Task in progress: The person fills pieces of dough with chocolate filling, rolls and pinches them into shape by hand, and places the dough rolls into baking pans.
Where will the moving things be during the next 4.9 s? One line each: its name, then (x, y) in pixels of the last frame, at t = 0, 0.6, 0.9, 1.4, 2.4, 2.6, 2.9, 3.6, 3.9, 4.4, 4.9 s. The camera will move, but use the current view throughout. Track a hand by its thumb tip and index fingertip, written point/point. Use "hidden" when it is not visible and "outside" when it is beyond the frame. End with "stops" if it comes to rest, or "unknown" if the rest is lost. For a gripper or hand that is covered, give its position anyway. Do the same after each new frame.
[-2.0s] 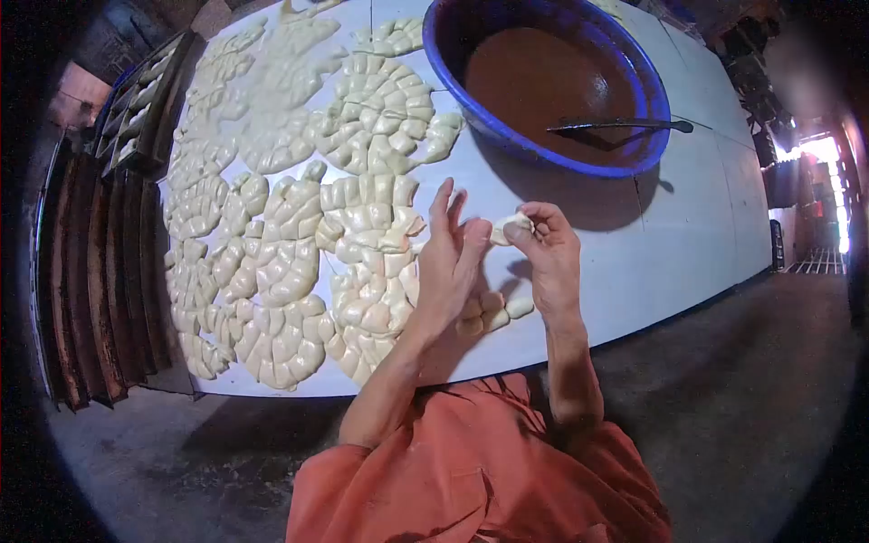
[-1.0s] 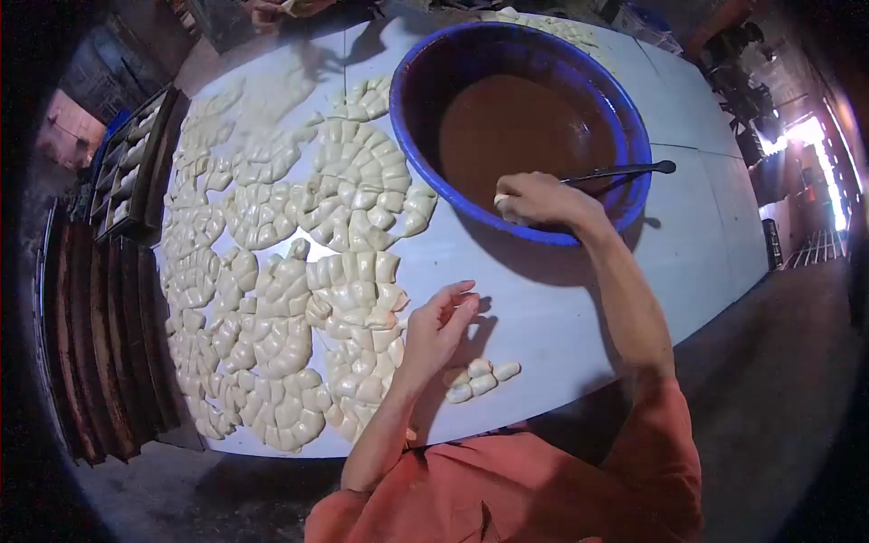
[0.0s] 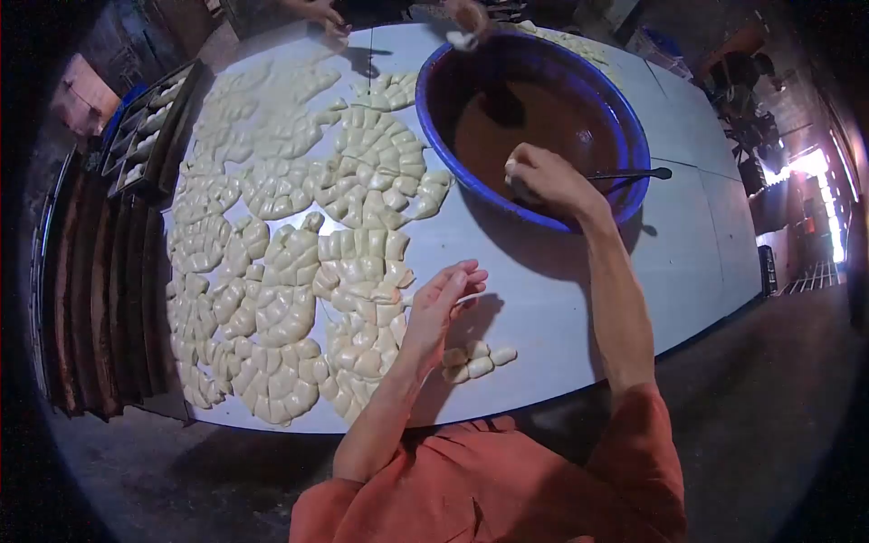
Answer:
small pale dough piece: (516, 176) (525, 214) (498, 251) (497, 256) (497, 298) (504, 326) (495, 340) stops
small pale dough piece: hidden hidden hidden hidden hidden hidden hidden hidden (396, 282) (405, 279) (452, 300)
left hand: (460, 268)/(473, 261) (487, 229)/(515, 228) (467, 248)/(475, 246) (490, 253)/(488, 242) (491, 293)/(493, 286) (483, 324)/(468, 294) (480, 377)/(482, 336) (398, 375)/(385, 353) (373, 350)/(362, 336) (379, 303)/(371, 288) (415, 303)/(408, 271)
right hand: (512, 158)/(513, 163) (538, 171)/(527, 175) (497, 270)/(498, 239) (494, 262)/(492, 252) (500, 293)/(505, 277) (513, 329)/(511, 309) (517, 329)/(511, 313) (468, 333)/(470, 318) (408, 304)/(415, 286) (415, 272)/(417, 269) (454, 293)/(447, 279)

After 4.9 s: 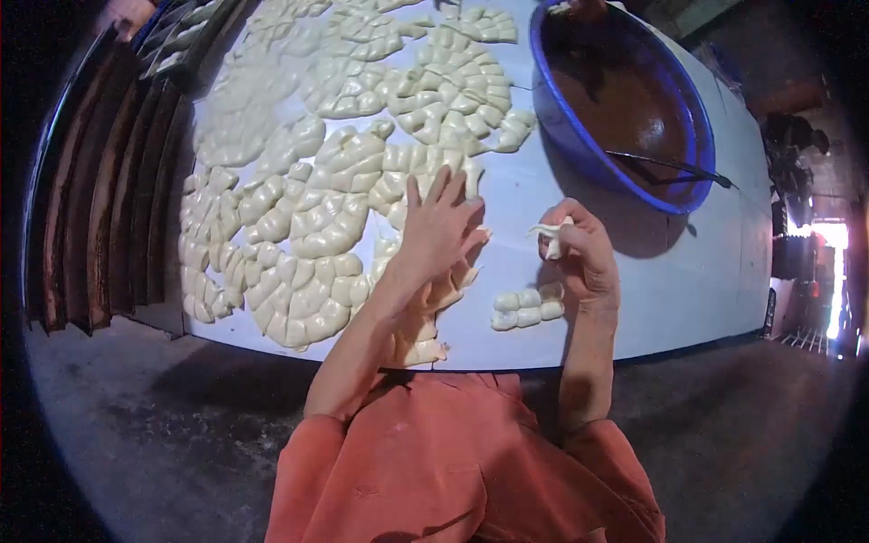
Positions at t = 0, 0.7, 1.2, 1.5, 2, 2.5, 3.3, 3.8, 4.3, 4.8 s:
small pale dough piece: (550, 238) (585, 237) (645, 163) (606, 165) (630, 181) (566, 200) (570, 239) (580, 280) (568, 306) (568, 305)
left hand: (482, 236)/(482, 201) (584, 228)/(561, 170) (613, 246)/(593, 196) (583, 240)/(577, 223) (604, 173)/(621, 182) (564, 209)/(559, 193) (571, 225)/(583, 216) (585, 265)/(583, 264) (492, 237)/(486, 220) (444, 192)/(435, 170)
right hand: (549, 231)/(541, 216) (579, 233)/(584, 217) (658, 139)/(650, 145) (610, 164)/(611, 166) (650, 144)/(640, 142) (568, 225)/(580, 196) (580, 224)/(594, 219) (591, 287)/(601, 266) (587, 300)/(586, 288) (473, 182)/(474, 155)

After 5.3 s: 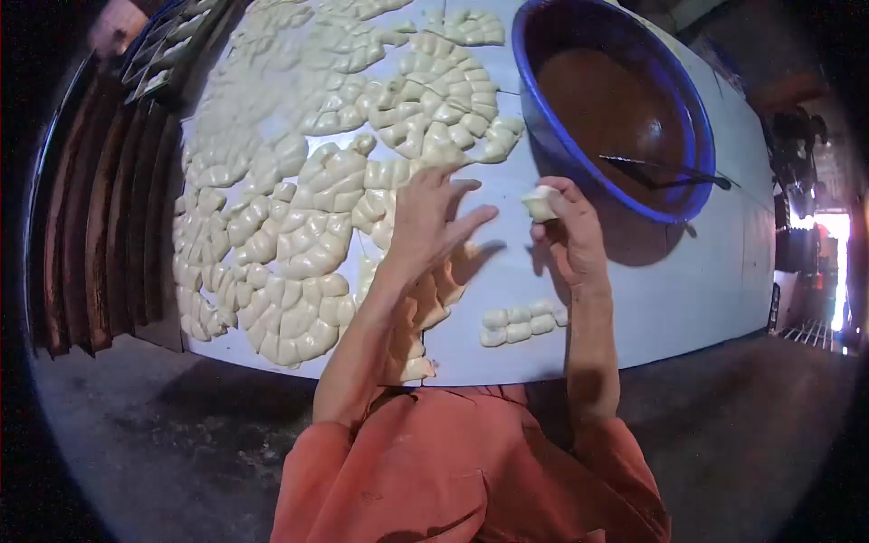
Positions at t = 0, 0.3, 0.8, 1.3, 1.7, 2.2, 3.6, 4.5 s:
small pale dough piece: (540, 204) (533, 230) (571, 264) (591, 173) (634, 171) (570, 215) (569, 273) (562, 303)
bunch of filled dough rolls: (520, 323) (520, 323) (520, 323) (520, 323) (520, 323) (520, 323) (520, 323) (537, 317)
left hand: (485, 212)/(474, 187) (522, 235)/(512, 223) (618, 280)/(579, 187) (540, 228)/(530, 199) (594, 213)/(592, 202) (550, 205)/(553, 198) (576, 257)/(575, 261) (532, 356)/(543, 288)
right hand: (555, 192)/(540, 184) (532, 221)/(530, 217) (616, 235)/(604, 229) (598, 164)/(600, 162) (656, 135)/(643, 139) (572, 242)/(598, 196) (583, 282)/(588, 262) (565, 342)/(571, 283)

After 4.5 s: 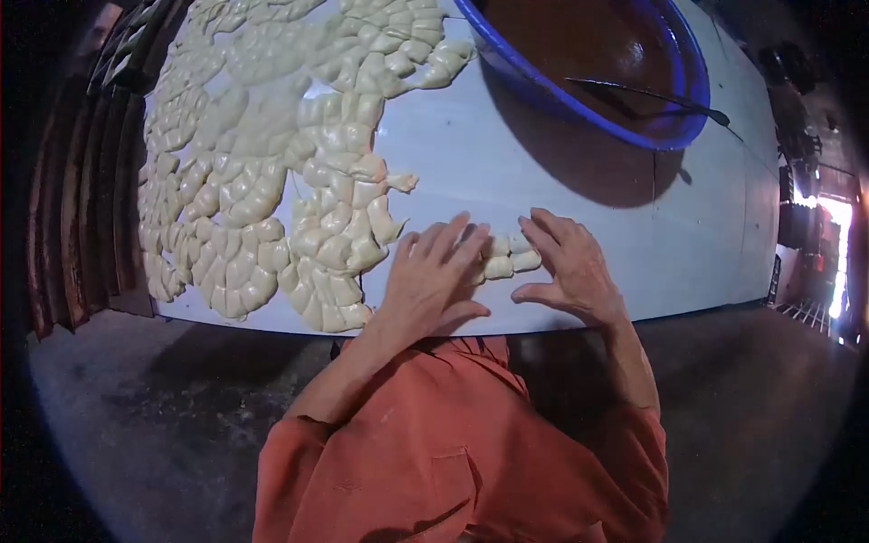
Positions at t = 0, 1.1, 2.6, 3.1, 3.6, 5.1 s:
bunch of filled dough rolls: (489, 259) (104, 326) hidden hidden hidden hidden
small pale dough piece: hidden hidden hidden hidden (361, 169) (446, 160)
left hand: (480, 305)/(485, 221) (105, 345)/(94, 326) unknown
right hand: (520, 290)/(526, 218) (131, 312)/(114, 278) unknown

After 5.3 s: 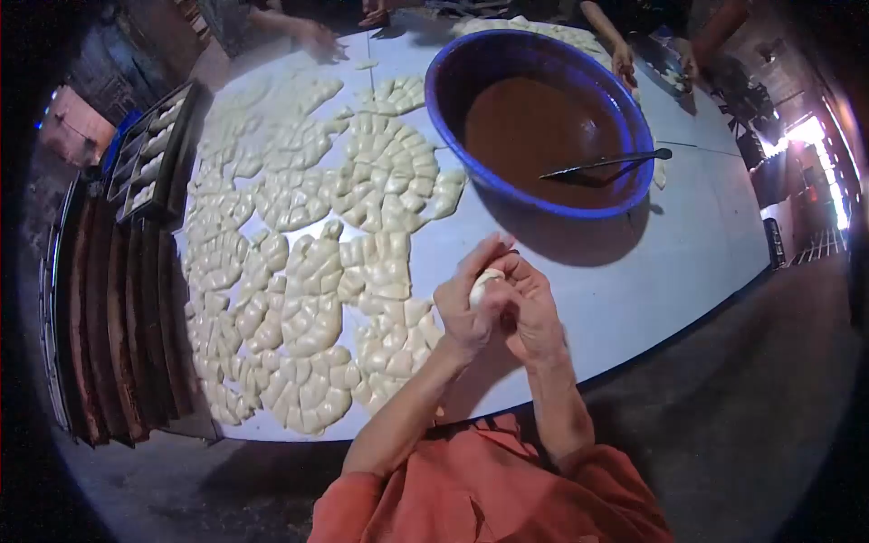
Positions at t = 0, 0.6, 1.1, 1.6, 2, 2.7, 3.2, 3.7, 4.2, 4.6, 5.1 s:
small pale dough piece: (486, 288) (518, 186) (532, 175) (488, 264) (465, 286) (476, 308) (483, 317) (489, 325) stops
small pale dough piece: hidden hidden hidden hidden hidden hidden (421, 305) (427, 301) (415, 305) (447, 306) (443, 294)
left hand: (498, 286)/(473, 225) (477, 279)/(473, 262) (503, 215)/(516, 215) (468, 264)/(469, 255) (460, 267)/(465, 264) (464, 304)/(473, 301) (382, 324)/(374, 308) (394, 324)/(388, 303) (409, 307)/(405, 295) (392, 303)/(388, 294) (445, 311)/(430, 291)
right hand: (492, 281)/(488, 269) (514, 179)/(520, 177) (535, 139)/(525, 145) (486, 281)/(493, 243) (473, 295)/(467, 276) (477, 302)/(483, 291) (454, 318)/(464, 293) (444, 291)/(441, 282) (419, 306)/(420, 290) (460, 284)/(462, 280) (443, 300)/(442, 283)

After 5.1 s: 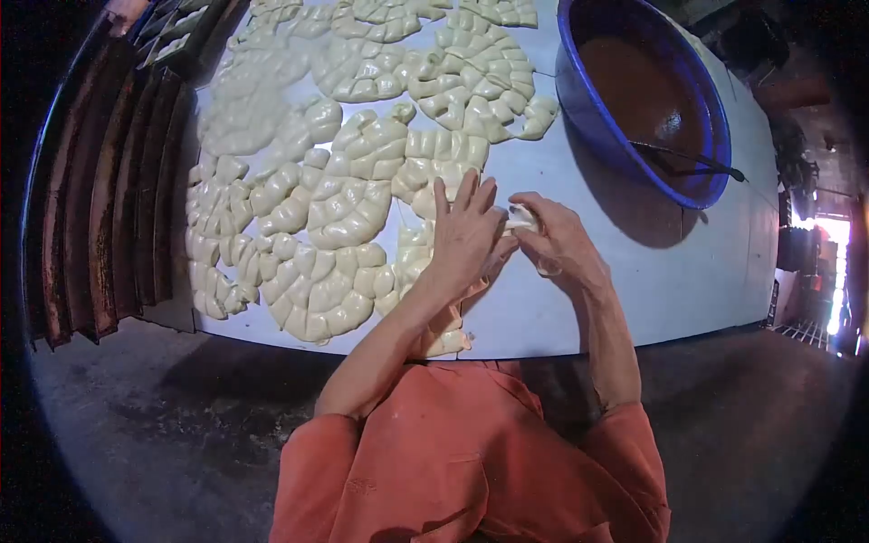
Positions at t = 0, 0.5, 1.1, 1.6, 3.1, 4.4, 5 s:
small pale dough piece: (521, 219) (537, 221) (571, 202) (540, 227) (579, 245) (656, 131) (667, 135)
left hand: (511, 237)/(501, 211) (509, 234)/(502, 225) (538, 264)/(510, 172) (524, 225)/(522, 217) (509, 250)/(522, 197) (587, 224)/(581, 189) (604, 203)/(600, 196)
right hand: (520, 225)/(521, 207) (533, 224)/(532, 220) (577, 197)/(579, 182) (528, 222)/(541, 171) (581, 235)/(582, 222) (661, 121)/(656, 119) (675, 107)/(666, 105)

